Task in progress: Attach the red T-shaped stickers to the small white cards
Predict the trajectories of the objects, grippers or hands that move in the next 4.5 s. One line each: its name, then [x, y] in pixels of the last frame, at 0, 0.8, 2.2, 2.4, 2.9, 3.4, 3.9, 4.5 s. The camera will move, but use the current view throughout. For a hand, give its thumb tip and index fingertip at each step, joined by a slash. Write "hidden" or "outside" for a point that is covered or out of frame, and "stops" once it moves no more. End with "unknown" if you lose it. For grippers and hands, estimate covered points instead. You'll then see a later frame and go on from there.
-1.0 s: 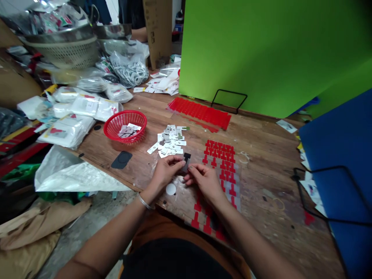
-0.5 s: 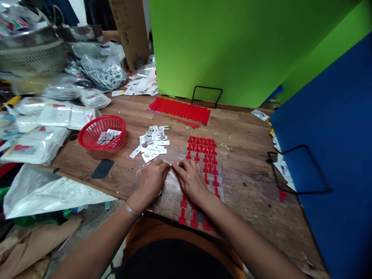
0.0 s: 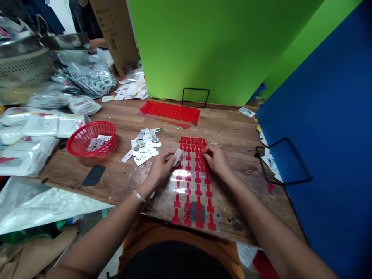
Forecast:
small white card: [177, 156] [190, 151] [187, 169] [187, 170] [188, 170] stops
left hand: [179, 155]/[178, 154] [191, 151]/[191, 150] [192, 179]/[191, 168] [193, 179]/[192, 168] [194, 179]/[194, 167] [193, 174]/[191, 167] stops
right hand: [206, 154]/[204, 155] [202, 156]/[199, 159] [191, 171]/[195, 170] [191, 172]/[195, 170] [192, 171]/[196, 170] [192, 172]/[194, 171] [197, 166]/[198, 168] [194, 166]/[197, 167]

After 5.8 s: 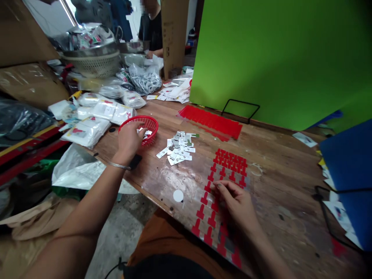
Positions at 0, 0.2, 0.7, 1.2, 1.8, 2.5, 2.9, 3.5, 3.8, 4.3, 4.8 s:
small white card: hidden hidden hidden [211, 183] [201, 188] [216, 194] [204, 179] [219, 184] [225, 179] [222, 180] [231, 184]
red T-shaped sticker: hidden hidden hidden hidden hidden hidden hidden hidden hidden [237, 187] [244, 191]
left hand: [148, 128]/[147, 125] [168, 143]/[168, 143] [180, 154]/[180, 154] [218, 183]/[215, 176] [204, 189]/[203, 180] [218, 198]/[219, 188] [206, 183]/[203, 183] [226, 187]/[217, 184] [227, 180]/[225, 179] [227, 179]/[225, 178] [235, 193]/[233, 185]
right hand: [217, 183]/[213, 185] [215, 183]/[212, 186] [223, 187]/[219, 189] [225, 193]/[223, 191] [235, 192]/[233, 193] [227, 195]/[226, 199] [242, 196]/[237, 191] [239, 188]/[236, 188] [238, 187]/[235, 187] [243, 188]/[242, 191] [242, 191]/[247, 191]

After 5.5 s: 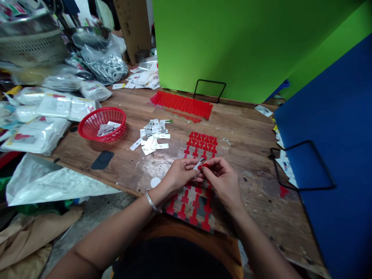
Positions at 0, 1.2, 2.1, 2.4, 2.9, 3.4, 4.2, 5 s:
small white card: [199, 164] [201, 164] [196, 167] [175, 157] hidden hidden hidden hidden
small white card: hidden hidden hidden hidden hidden [160, 143] [163, 157] [187, 134]
red T-shaped sticker: [204, 164] [204, 163] [200, 164] [178, 155] hidden hidden hidden hidden
left hand: [204, 173]/[205, 163] [207, 170]/[205, 164] [205, 173]/[202, 168] [174, 154]/[175, 154] [115, 128]/[117, 124] [150, 146]/[151, 147] [161, 156]/[163, 159] [191, 134]/[190, 135]
right hand: [202, 166]/[207, 165] [210, 162]/[210, 165] [201, 163]/[202, 167] [191, 160]/[189, 165] [172, 152]/[169, 154] [164, 142]/[163, 147] [190, 152]/[187, 153] [196, 140]/[193, 142]

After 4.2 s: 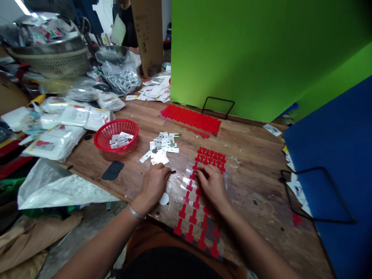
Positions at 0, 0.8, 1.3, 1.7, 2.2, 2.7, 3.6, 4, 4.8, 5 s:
small white card: [171, 172] [197, 150] [195, 151] [200, 160] [199, 162] [200, 162] [201, 165] [201, 166] [195, 172] [157, 143]
red T-shaped sticker: hidden hidden [211, 157] [205, 163] [203, 164] [203, 165] [204, 164] [204, 164] [198, 170] [160, 141]
left hand: [170, 172]/[172, 173] [200, 151]/[199, 151] [200, 151]/[199, 150] [205, 166]/[204, 158] [205, 170]/[204, 161] [206, 171]/[205, 162] [207, 168]/[204, 163] [208, 169]/[206, 164] [199, 171]/[198, 169] [155, 147]/[158, 141]
right hand: [200, 170]/[196, 170] [204, 157]/[202, 158] [213, 155]/[214, 155] [205, 163]/[210, 162] [203, 165]/[208, 164] [203, 166]/[207, 165] [210, 162]/[209, 166] [209, 162]/[209, 165] [201, 164]/[200, 172] [199, 165]/[195, 170]

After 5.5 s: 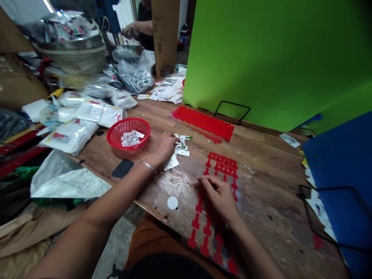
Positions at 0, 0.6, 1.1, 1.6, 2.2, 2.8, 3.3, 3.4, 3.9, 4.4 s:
small white card: hidden hidden [208, 167] [212, 160] [213, 161] [216, 177] [217, 178] [217, 178] [217, 180] [218, 181]
red T-shaped sticker: hidden hidden hidden hidden [227, 163] [226, 178] [223, 181] stops
left hand: [173, 143]/[177, 142] [181, 143]/[183, 143] [212, 168]/[207, 167] [215, 161]/[214, 159] [217, 161]/[215, 160] [220, 184]/[220, 175] [220, 189]/[218, 177] [220, 188]/[218, 177] [223, 189]/[219, 178] [226, 185]/[220, 179]
right hand: [202, 177]/[199, 183] [216, 186]/[211, 188] [232, 170]/[229, 172] [223, 164]/[221, 164] [228, 164]/[228, 166] [225, 179]/[230, 177] [221, 182]/[226, 181] [220, 182]/[226, 181] [220, 183]/[226, 181] [227, 183]/[226, 183]

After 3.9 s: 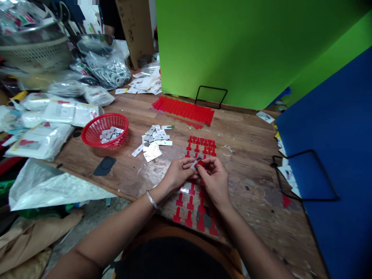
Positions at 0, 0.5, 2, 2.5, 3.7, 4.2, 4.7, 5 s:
small white card: [196, 163] [196, 163] [198, 173] [164, 156] hidden hidden hidden hidden
red T-shaped sticker: [199, 163] [199, 163] [200, 170] [168, 154] hidden hidden hidden hidden
left hand: [201, 170]/[198, 161] [202, 166]/[198, 161] [205, 172]/[203, 169] [166, 155]/[166, 154] [157, 141]/[157, 136] [159, 157]/[160, 153] [160, 191]/[162, 185] [159, 189]/[163, 187]
right hand: [198, 164]/[203, 162] [203, 163]/[203, 164] [202, 163]/[203, 170] [190, 172]/[188, 171] [207, 175]/[204, 174] [211, 170]/[207, 169] [210, 168]/[208, 167] [208, 170]/[206, 163]

